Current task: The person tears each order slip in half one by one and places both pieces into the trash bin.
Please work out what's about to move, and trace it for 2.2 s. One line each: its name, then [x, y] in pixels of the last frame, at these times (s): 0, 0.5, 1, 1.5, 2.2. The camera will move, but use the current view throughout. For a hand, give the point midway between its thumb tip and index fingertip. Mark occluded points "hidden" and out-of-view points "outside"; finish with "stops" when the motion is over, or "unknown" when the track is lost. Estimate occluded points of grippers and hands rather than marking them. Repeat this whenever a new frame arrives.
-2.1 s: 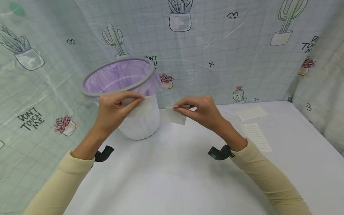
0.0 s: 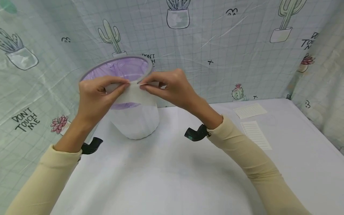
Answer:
torn half of white order slip: [126, 93] [121, 89] [110, 82] [104, 74] [93, 59]
torn half of white order slip: [145, 94] [139, 89] [135, 76] [130, 70] [128, 52]
left hand: [125, 84] [120, 78] [112, 71] [105, 62] [95, 47]
right hand: [141, 88] [135, 81] [130, 68] [123, 63] [119, 44]

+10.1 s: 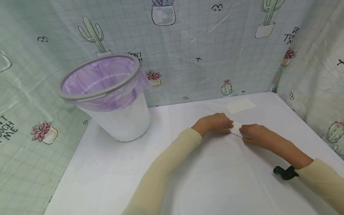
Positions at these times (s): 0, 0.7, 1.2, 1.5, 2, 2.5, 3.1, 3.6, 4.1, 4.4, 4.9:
white lined order slip: [237, 130] [235, 127] [233, 126] [229, 125] [222, 123] [216, 119] [212, 119] [208, 120] [201, 122] [186, 120] [171, 116]
left hand: [231, 130] [229, 132] [226, 126] [223, 122] [217, 120] [212, 115] [208, 114] [204, 114] [197, 114] [187, 110] [173, 107]
right hand: [241, 136] [242, 132] [239, 126] [234, 125] [226, 119] [220, 116] [216, 116] [212, 116] [205, 118] [204, 118] [206, 114]

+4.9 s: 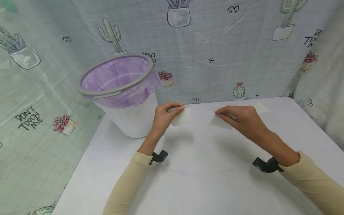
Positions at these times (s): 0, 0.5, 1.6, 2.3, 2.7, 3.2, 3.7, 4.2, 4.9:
white lined order slip: [181, 116] [177, 117] [175, 117] [170, 117] [173, 116] [172, 115] [168, 114] [170, 110] [165, 108]
torn half of white order slip: [221, 121] [220, 118] [218, 112] [208, 111] [207, 111] [204, 110] [199, 110] [200, 108] [189, 105]
left hand: [183, 107] [178, 109] [175, 111] [170, 110] [173, 110] [171, 109] [168, 107] [169, 104] [165, 101]
right hand: [217, 116] [217, 116] [213, 111] [204, 110] [203, 110] [199, 108] [195, 106] [196, 104] [184, 99]

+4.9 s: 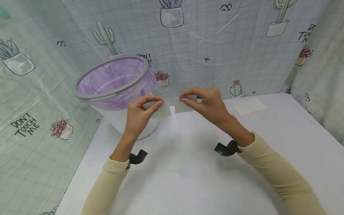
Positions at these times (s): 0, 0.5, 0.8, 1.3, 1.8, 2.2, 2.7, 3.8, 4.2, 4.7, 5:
white lined order slip: [161, 109] [155, 107] [149, 105] [140, 103] [124, 93] [112, 87] [101, 73] [95, 68] [95, 67] hidden hidden
torn half of white order slip: [185, 105] [179, 105] [174, 104] [169, 102] [165, 97] [155, 88] [135, 77] [119, 63] [119, 61] hidden hidden
left hand: [161, 102] [155, 99] [150, 97] [140, 94] [125, 85] [114, 77] [103, 63] [96, 55] [95, 54] [97, 51] [104, 56]
right hand: [180, 99] [173, 96] [168, 95] [162, 95] [155, 89] [146, 79] [125, 70] [105, 53] [104, 51] [106, 49] [114, 48]

